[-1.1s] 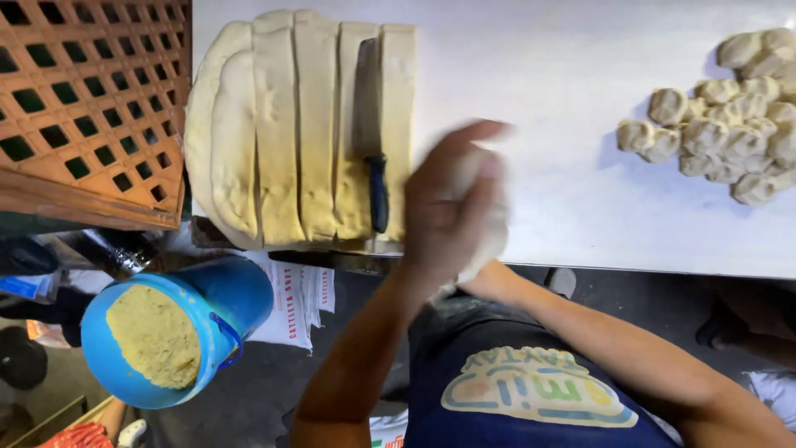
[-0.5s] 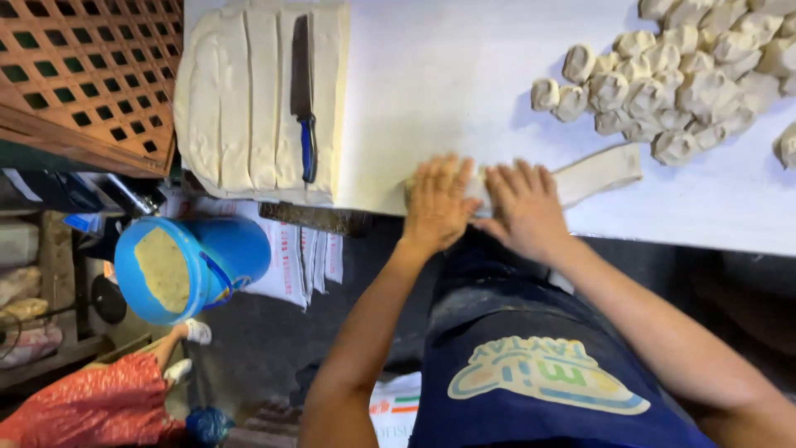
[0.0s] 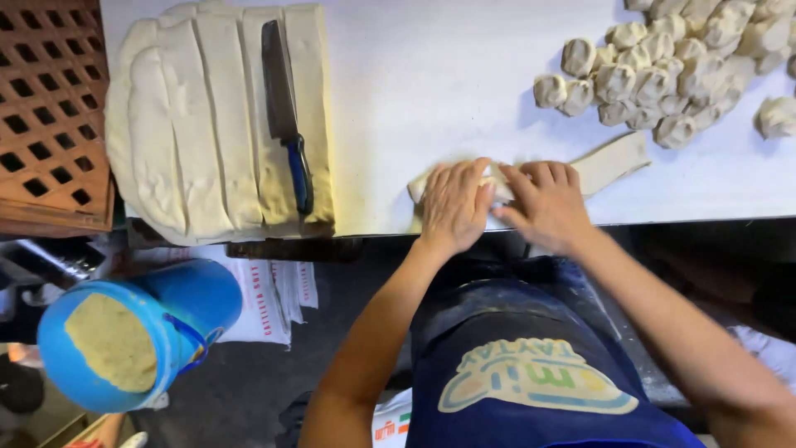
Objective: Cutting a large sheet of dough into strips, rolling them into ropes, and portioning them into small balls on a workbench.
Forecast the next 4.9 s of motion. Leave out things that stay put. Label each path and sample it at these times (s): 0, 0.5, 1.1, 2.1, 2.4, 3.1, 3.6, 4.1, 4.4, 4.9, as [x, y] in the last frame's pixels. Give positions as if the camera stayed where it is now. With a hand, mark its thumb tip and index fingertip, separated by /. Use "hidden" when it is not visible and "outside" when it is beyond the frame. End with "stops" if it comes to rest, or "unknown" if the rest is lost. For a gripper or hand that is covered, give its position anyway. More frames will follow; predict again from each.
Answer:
long dough strip rolled into a rope: [529, 182] [517, 169] [553, 162] [490, 176] [495, 193] [494, 192] [482, 186] [475, 196] [464, 194] [452, 202]
small dough ball: hidden hidden hidden hidden hidden hidden [723, 73] [618, 7] stops
left hand: [497, 184]/[489, 171] [488, 126]/[463, 89] [565, 188]/[530, 164] [550, 159]/[537, 129] [581, 208]/[573, 165] [590, 183]/[581, 176] [559, 197]/[551, 154] [566, 183]/[557, 170] [566, 161]/[542, 130] [533, 199]/[522, 164]
right hand: [498, 204]/[504, 171] [489, 157]/[493, 127] [593, 173]/[599, 146] [552, 171]/[551, 144] [598, 191]/[613, 156] [598, 151]/[591, 160] [742, 81]/[759, 64] [569, 145]/[569, 158] [621, 260]/[614, 255] [528, 151]/[530, 160]

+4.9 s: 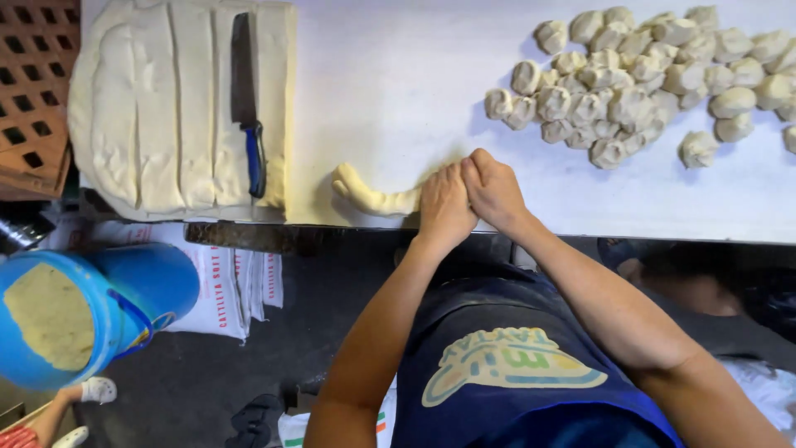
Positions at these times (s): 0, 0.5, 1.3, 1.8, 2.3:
long dough strip rolled into a rope: [400, 202] [401, 205] [400, 204] [386, 208] [461, 187]
left hand: [474, 204]/[466, 171] [476, 208]/[463, 158] [468, 199]/[444, 153] [456, 201]/[445, 184] [556, 180]/[541, 146]
right hand: [471, 159]/[475, 169] [515, 130]/[533, 118] [494, 180]/[503, 134] [442, 166]/[448, 175] [594, 277]/[591, 282]

